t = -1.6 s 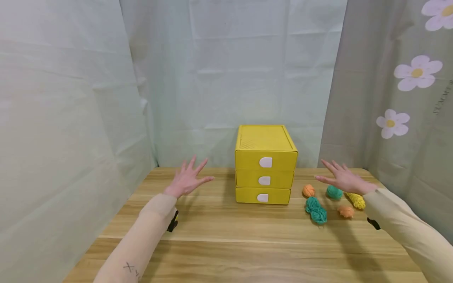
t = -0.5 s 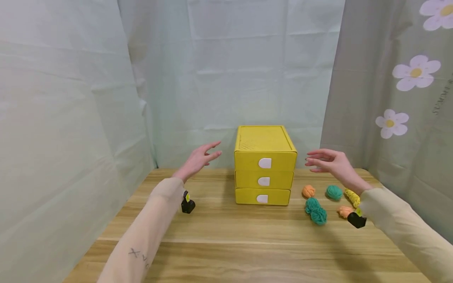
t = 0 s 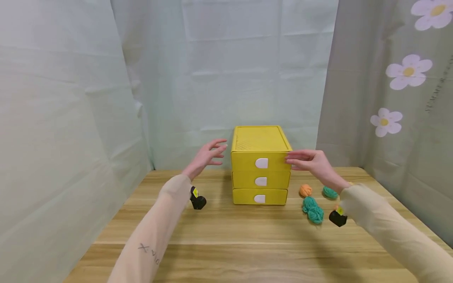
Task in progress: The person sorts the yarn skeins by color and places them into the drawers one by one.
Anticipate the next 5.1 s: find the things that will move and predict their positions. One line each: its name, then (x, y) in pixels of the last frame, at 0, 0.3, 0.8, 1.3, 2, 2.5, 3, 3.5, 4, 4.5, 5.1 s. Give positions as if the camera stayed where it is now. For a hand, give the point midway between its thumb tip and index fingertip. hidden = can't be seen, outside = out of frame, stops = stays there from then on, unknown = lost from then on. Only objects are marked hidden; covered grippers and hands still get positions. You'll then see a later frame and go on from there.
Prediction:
yellow drawer with white pull tab: (262, 163) (262, 163) (262, 163) (262, 163) (261, 162) (262, 163) (263, 166) (263, 169) stops
left hand: (218, 143) (223, 144) (225, 143) stops
right hand: (282, 159) (274, 161) (268, 162) (264, 163) (262, 161) (262, 162) (263, 165) (264, 168) (264, 170) (265, 172) (271, 168)

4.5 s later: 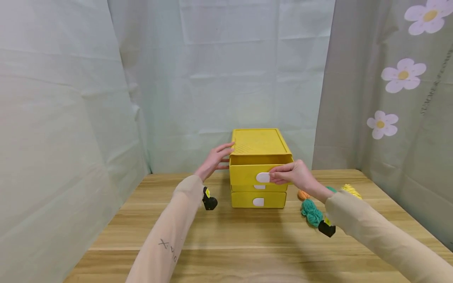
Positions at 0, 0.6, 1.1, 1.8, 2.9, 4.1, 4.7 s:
right hand: (264, 175) (269, 171) (284, 156) (299, 148) (302, 176) (297, 186) (297, 190)

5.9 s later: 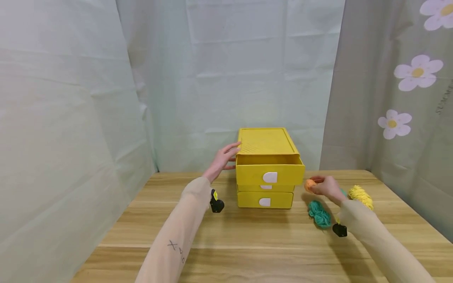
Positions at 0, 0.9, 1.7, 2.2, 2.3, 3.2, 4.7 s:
round orange yarn ball: (311, 186) (319, 169) (315, 153) (306, 148) (304, 147) (275, 148) hidden
right hand: (304, 185) (313, 167) (309, 151) (298, 146) (297, 145) (267, 147) (265, 145)

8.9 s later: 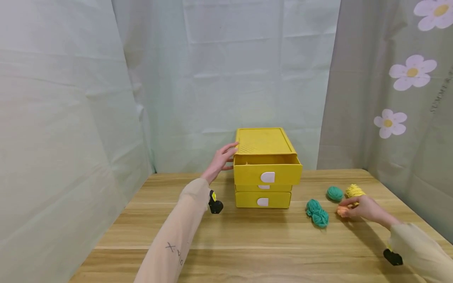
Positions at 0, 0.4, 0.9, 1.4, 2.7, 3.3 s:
small orange yarn skein: (343, 211) (339, 202) (334, 192) (329, 180) (294, 151) (283, 150)
right hand: (335, 211) (331, 201) (327, 190) (323, 178) (288, 150) (275, 150)

